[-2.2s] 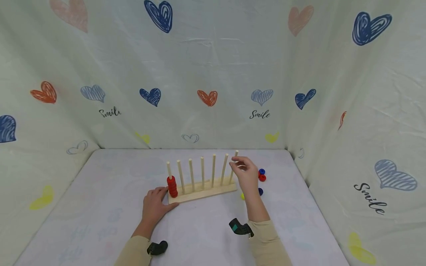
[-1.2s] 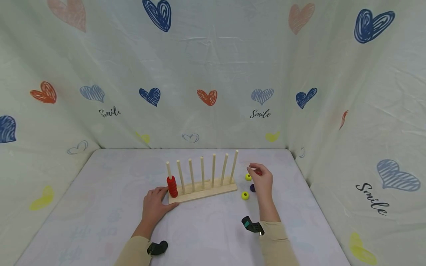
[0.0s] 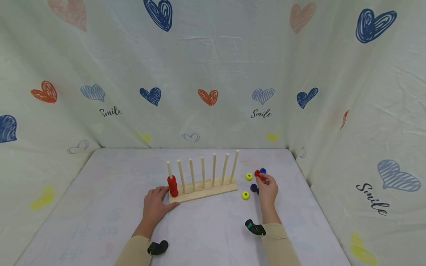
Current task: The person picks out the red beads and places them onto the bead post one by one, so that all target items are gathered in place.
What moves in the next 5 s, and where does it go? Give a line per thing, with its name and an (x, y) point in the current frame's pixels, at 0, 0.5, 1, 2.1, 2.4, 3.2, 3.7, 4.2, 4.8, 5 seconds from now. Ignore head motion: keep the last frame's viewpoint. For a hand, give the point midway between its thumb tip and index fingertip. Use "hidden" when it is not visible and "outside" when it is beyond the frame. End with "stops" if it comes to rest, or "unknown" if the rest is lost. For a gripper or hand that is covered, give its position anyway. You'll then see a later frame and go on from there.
red bead: (263, 178) (263, 178) (264, 178) (264, 178) (264, 178) (264, 178) (260, 176) (256, 172) (252, 161) (250, 160)
right hand: (257, 176) (259, 178) (261, 178) (262, 179) (262, 179) (263, 180) (259, 178) (256, 172) (252, 162) (250, 160)

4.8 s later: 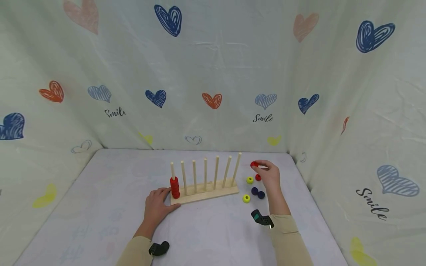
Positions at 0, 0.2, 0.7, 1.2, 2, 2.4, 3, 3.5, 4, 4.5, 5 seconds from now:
red bead: (254, 164) (253, 162) (249, 158) (240, 156) (218, 156) (208, 158) (195, 160) (185, 161) (178, 162) (174, 161) (172, 162)
right hand: (254, 165) (252, 163) (248, 158) (238, 157) (215, 158) (205, 159) (191, 162) (181, 162) (174, 163) (169, 162) (168, 163)

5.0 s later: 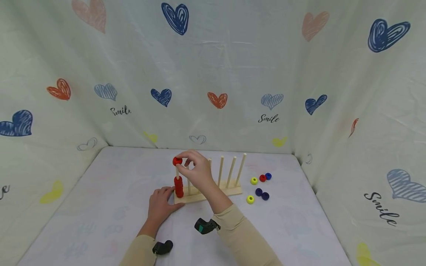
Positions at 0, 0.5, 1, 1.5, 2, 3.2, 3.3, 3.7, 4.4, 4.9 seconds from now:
red bead: (177, 161) (177, 160) (176, 160) (177, 161) (177, 161) (178, 175) stops
right hand: (173, 162) (173, 162) (173, 162) (173, 162) (173, 162) (174, 162) (174, 162) (178, 161) (196, 160) (208, 161)

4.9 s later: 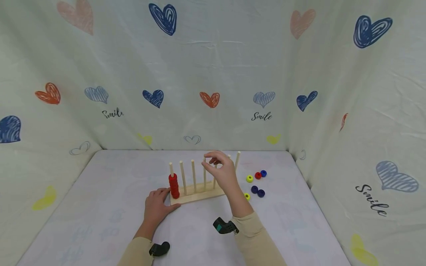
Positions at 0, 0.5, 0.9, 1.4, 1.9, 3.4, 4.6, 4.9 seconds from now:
right hand: (201, 161) (213, 163) (221, 165) (231, 167) (240, 171) (253, 178) stops

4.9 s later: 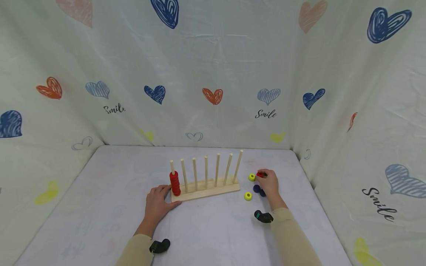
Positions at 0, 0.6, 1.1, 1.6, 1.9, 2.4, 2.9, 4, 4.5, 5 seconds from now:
red bead: (260, 174) (260, 175) (259, 176) (260, 177) (259, 177) (256, 175) (249, 177) (232, 177) (220, 175) (206, 172)
right hand: (257, 175) (257, 178) (256, 179) (256, 180) (256, 179) (253, 177) (245, 180) (226, 179) (216, 178) (202, 175)

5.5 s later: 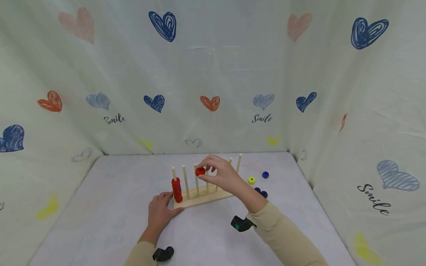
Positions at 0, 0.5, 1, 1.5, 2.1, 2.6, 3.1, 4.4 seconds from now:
red bead: (200, 171) (191, 168) (185, 162) (178, 162) (175, 164) (174, 165) (174, 166) (174, 176)
right hand: (195, 175) (185, 171) (180, 165) (173, 165) (170, 166) (169, 167) stops

